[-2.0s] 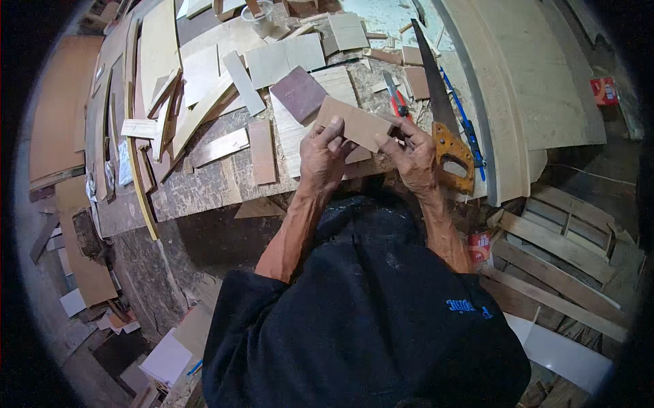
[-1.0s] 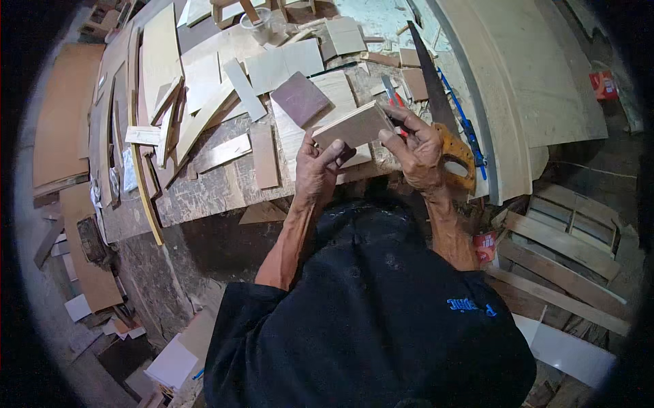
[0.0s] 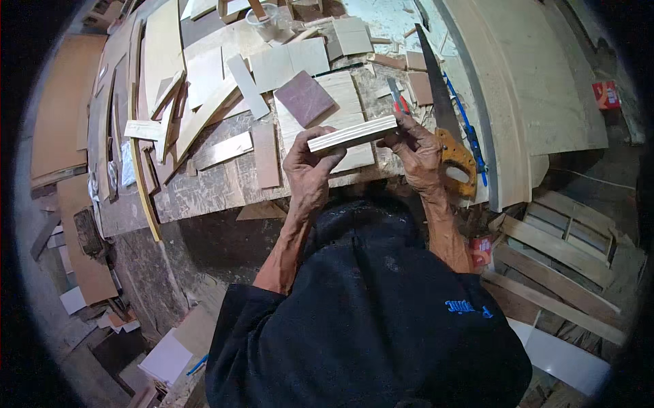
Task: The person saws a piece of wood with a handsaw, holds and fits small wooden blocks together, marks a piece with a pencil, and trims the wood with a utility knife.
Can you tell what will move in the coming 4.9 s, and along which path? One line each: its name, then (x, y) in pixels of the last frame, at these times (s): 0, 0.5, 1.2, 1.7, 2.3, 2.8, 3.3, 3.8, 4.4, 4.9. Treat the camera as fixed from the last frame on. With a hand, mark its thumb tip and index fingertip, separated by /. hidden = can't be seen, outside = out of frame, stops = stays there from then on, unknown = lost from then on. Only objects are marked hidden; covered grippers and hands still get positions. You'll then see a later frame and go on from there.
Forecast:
small brown plywood block: (353, 137) (368, 134) (353, 125) (356, 123) (348, 132) (359, 149) (360, 156) (353, 154) (351, 146) (352, 142)
small brown plywood block: (352, 129) (367, 123) hidden hidden hidden (371, 141) hidden hidden hidden hidden
left hand: (341, 152)/(329, 131) (352, 151)/(342, 127) (337, 132)/(311, 111) (339, 130)/(317, 109) (329, 134)/(312, 120) (358, 155)/(353, 143) (360, 155)/(352, 151) (350, 156)/(340, 148) (352, 143)/(337, 144) (349, 142)/(339, 127)
right hand: (387, 139)/(387, 115) (392, 136)/(388, 118) (381, 137)/(384, 121) (383, 135)/(392, 125) (378, 136)/(379, 124) (371, 153)/(374, 143) (378, 140)/(374, 144) (403, 136)/(404, 136) (433, 123)/(431, 113) (462, 126)/(462, 122)

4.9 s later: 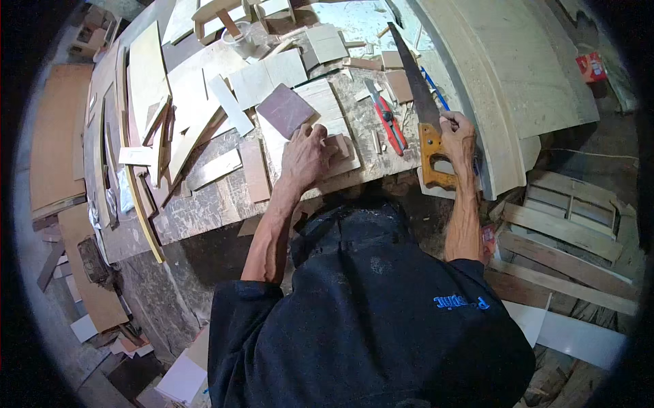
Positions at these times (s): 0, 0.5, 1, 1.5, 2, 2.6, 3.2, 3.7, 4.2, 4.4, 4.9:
small brown plywood block: (336, 148) (338, 145) (340, 144) (343, 144) (340, 145) (317, 154) (316, 152) (318, 152) (328, 147) (330, 148) (334, 145)
dark green pencil: (318, 79) (318, 79) (319, 76) (329, 64) (370, 128) (353, 153) (351, 154) (352, 152) (353, 153) (355, 156) (378, 141)
left hand: (334, 149)/(322, 135) (333, 148)/(327, 131) (341, 158)/(334, 131) (336, 163)/(330, 132) (336, 158)/(329, 134) (299, 172)/(281, 134) (298, 168)/(267, 139) (316, 186)/(281, 164) (321, 173)/(312, 145) (331, 159)/(330, 136) (329, 161)/(328, 139)
right hand: (445, 118)/(444, 114) (380, 87)/(379, 77) (347, 76)/(337, 67) (352, 68)/(348, 61) (361, 124)/(355, 119) (346, 148)/(341, 136) (347, 146)/(342, 133) (346, 143)/(343, 131) (346, 143)/(341, 130) (344, 141)/(341, 129) (365, 138)/(361, 138)

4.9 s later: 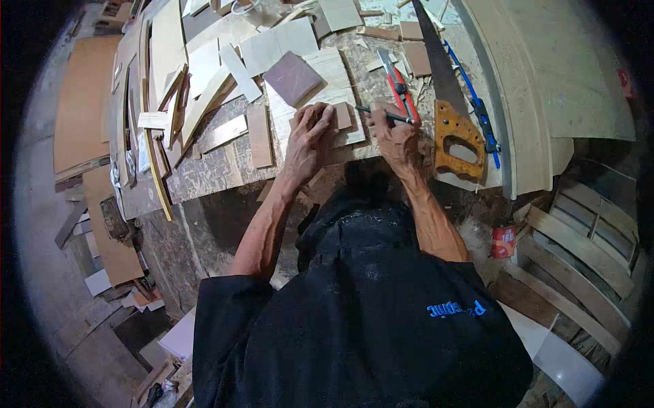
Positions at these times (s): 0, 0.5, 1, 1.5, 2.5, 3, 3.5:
small brown plywood block: (340, 116) (340, 116) (339, 115) (339, 116) (316, 130) (306, 162) (310, 164)
dark green pencil: (388, 115) (377, 117) (386, 120) (387, 122) (360, 89) stops
red utility knife: (400, 88) (400, 88) (400, 88) (400, 88) (403, 80) (348, 121) (359, 144)
left hand: (334, 132)/(334, 109) (336, 132)/(336, 108) (334, 131)/(336, 108) (337, 132)/(335, 108) (316, 143)/(312, 121) (305, 157)/(314, 151) (309, 167)/(307, 166)
right hand: (375, 112)/(373, 112) (367, 114)/(365, 108) (374, 115)/(372, 111) (378, 117)/(379, 120) (407, 100)/(414, 88) (355, 138)/(353, 128) (366, 155)/(367, 163)

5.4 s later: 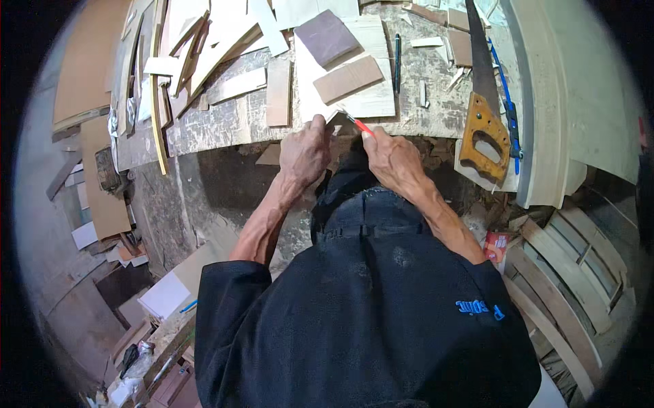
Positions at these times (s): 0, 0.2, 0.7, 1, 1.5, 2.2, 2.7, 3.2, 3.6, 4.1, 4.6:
small brown plywood block: (333, 123) (331, 124) (328, 121) (330, 119) (330, 121) (328, 119) (336, 121) (294, 98) (287, 86) (278, 103) (278, 103)
small brown plywood block: (348, 80) (348, 80) (348, 80) (348, 80) (348, 80) (348, 80) (348, 80) (348, 80) (348, 80) (353, 69) (364, 101)
red utility knife: (362, 126) (361, 129) (372, 139) (368, 127) (371, 142) (377, 142) (369, 126) (403, 106) (411, 101) (413, 103) (397, 114)
left hand: (328, 133)/(318, 132) (326, 134)/(317, 133) (326, 129)/(315, 131) (326, 127)/(315, 130) (327, 129)/(315, 130) (328, 126)/(316, 130) (334, 128)/(320, 128) (300, 97)/(282, 99) (290, 89)/(269, 88) (348, 94)/(337, 65) (343, 116)/(347, 99)
right hand: (366, 145)/(374, 146) (371, 144)/(379, 149) (376, 135)/(376, 162) (375, 135)/(376, 151) (376, 137)/(376, 161) (384, 132)/(376, 161) (379, 134)/(378, 149) (401, 121)/(396, 125) (411, 111)/(402, 122) (413, 113)/(405, 122) (398, 127)/(398, 119)

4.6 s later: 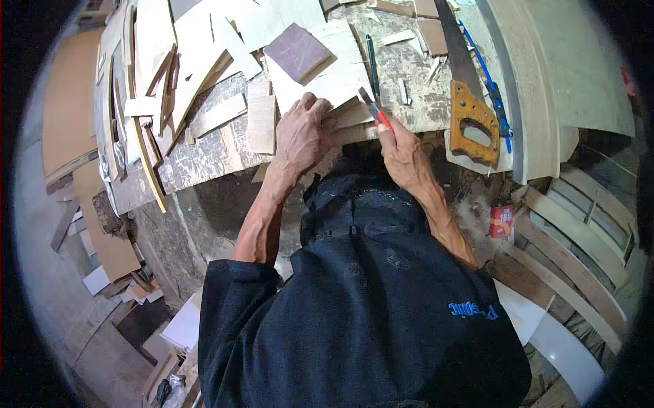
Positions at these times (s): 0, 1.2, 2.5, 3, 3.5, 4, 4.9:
small brown plywood block: (345, 115) (354, 125) stops
red utility knife: (380, 116) (377, 137) (373, 135) (374, 129) (376, 136) (374, 130) (369, 129)
left hand: (327, 127)/(329, 109) (337, 134)/(336, 120) (335, 139)/(337, 127) (340, 135)/(338, 122) (340, 137)/(337, 119) (342, 143)/(337, 121) (338, 135)/(337, 120)
right hand: (384, 128)/(383, 120) (377, 152)/(386, 153) (374, 149)/(383, 152) (372, 141)/(381, 145) (374, 147)/(382, 153) (374, 144)/(383, 150) (369, 144)/(378, 143)

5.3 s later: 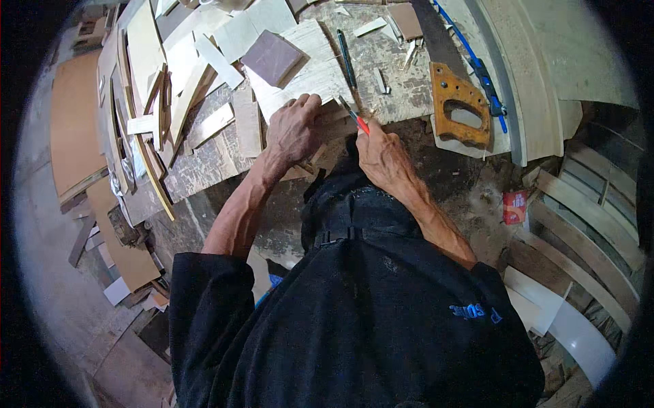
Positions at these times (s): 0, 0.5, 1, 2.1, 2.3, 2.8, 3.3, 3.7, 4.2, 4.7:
small brown plywood block: (330, 113) (330, 114) (329, 107) (331, 104) (330, 103) (334, 119) (335, 123) stops
red utility knife: (361, 122) (354, 124) (362, 127) (367, 125) (366, 123) (371, 124) (360, 134) (352, 139) (349, 137) (348, 128)
left hand: (318, 120)/(312, 112) (316, 125)/(313, 110) (313, 115)/(316, 92) (335, 116)/(322, 89) (336, 114)/(322, 89) (336, 115)/(328, 113) (325, 140)/(321, 114) (322, 139)/(317, 117) stops
right hand: (359, 135)/(369, 134) (355, 142)/(365, 138) (358, 147)/(365, 142) (363, 138)/(371, 131) (362, 136)/(369, 129) (366, 132)/(373, 129) (357, 144)/(365, 149) (348, 150)/(361, 152) (346, 150)/(360, 152) (346, 142)/(357, 144)

